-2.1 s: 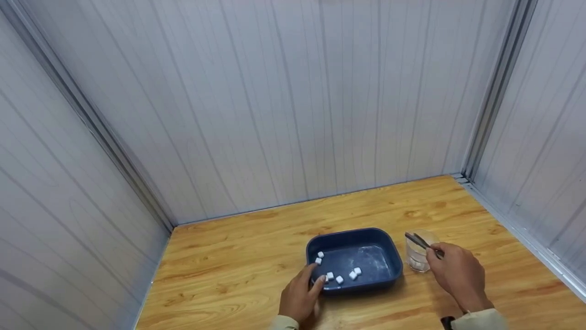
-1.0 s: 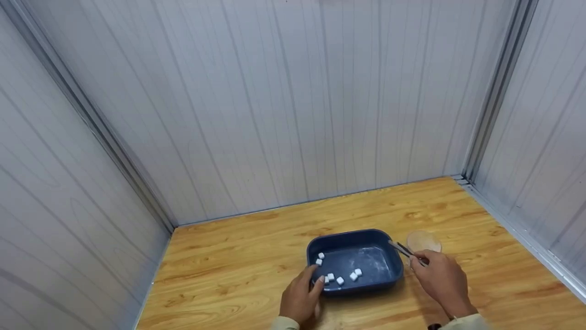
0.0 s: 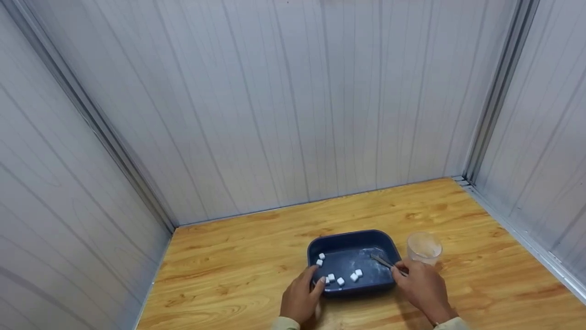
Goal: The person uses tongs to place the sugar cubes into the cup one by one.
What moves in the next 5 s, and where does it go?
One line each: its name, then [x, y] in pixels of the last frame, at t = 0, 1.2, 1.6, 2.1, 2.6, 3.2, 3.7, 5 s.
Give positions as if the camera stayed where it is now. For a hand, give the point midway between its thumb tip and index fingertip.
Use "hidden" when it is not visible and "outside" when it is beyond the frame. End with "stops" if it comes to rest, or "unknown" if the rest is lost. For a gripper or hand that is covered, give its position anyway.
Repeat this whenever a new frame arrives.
metal tongs: [385, 264] [374, 270] [370, 272] stops
right hand: [389, 266] [376, 272] [374, 274] [375, 277] [370, 277] [369, 276] [369, 274] [372, 272]

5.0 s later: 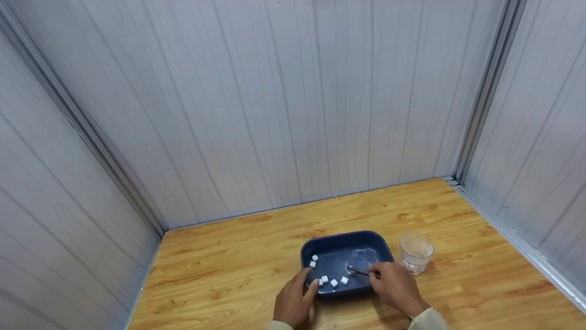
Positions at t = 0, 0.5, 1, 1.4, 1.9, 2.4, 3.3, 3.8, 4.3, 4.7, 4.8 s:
metal tongs: [362, 272] [363, 271] [367, 267] [372, 265] [377, 264] [384, 259] [400, 251] [409, 250] [416, 249] [421, 248] [422, 248]
white sugar cube: [351, 270] [351, 267] [354, 263] [359, 259] [363, 258] [370, 253] [384, 245] [394, 242] [401, 241] [405, 240] [407, 240]
right hand: [365, 273] [367, 272] [371, 268] [375, 265] [381, 265] [388, 261] [404, 253] [414, 252] [422, 252] [427, 251] [429, 251]

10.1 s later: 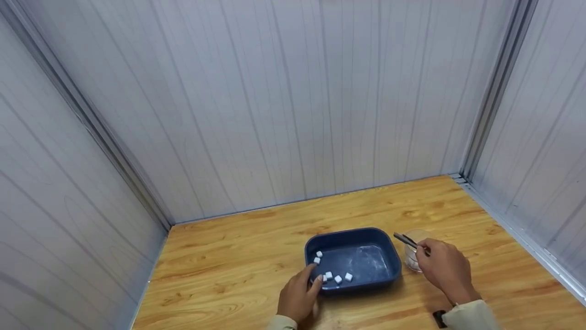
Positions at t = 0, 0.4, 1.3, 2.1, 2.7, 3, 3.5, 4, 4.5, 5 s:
metal tongs: [410, 242] [401, 245] [383, 255] [362, 268] [358, 276] [358, 277] [356, 276] [356, 276] [359, 271] [364, 269]
right hand: [414, 245] [404, 248] [387, 258] [367, 269] [362, 276] [360, 275] [357, 278] [358, 277] [362, 276] [367, 272]

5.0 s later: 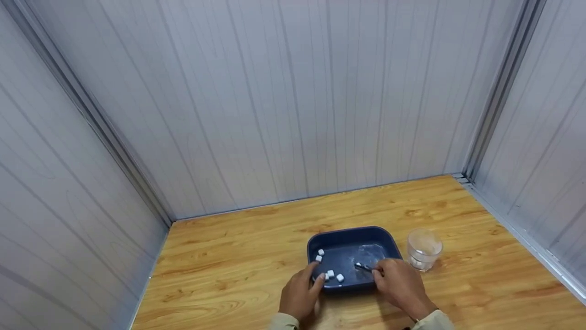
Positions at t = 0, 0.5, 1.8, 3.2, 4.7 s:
metal tongs: [367, 268] [370, 267] [385, 262] [401, 254] [423, 245]
white sugar cube: [358, 265] [361, 265] [372, 258] [387, 249] [407, 238]
right hand: [370, 271] [373, 270] [389, 264] [405, 255] [428, 249]

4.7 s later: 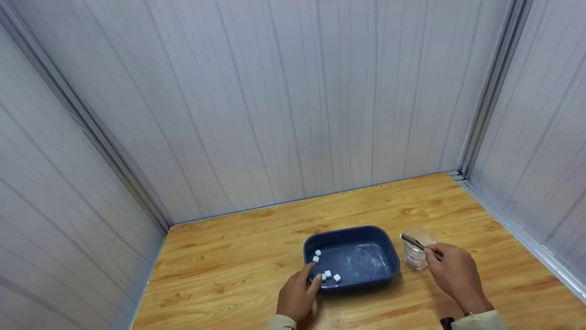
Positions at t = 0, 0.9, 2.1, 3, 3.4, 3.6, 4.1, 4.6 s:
metal tongs: [418, 244] [426, 248] [422, 245] [419, 244] [419, 243] [418, 244] [412, 246] [405, 249]
right hand: [423, 247] [431, 249] [425, 249] [424, 249] [424, 245] [423, 246] [418, 249] [409, 253]

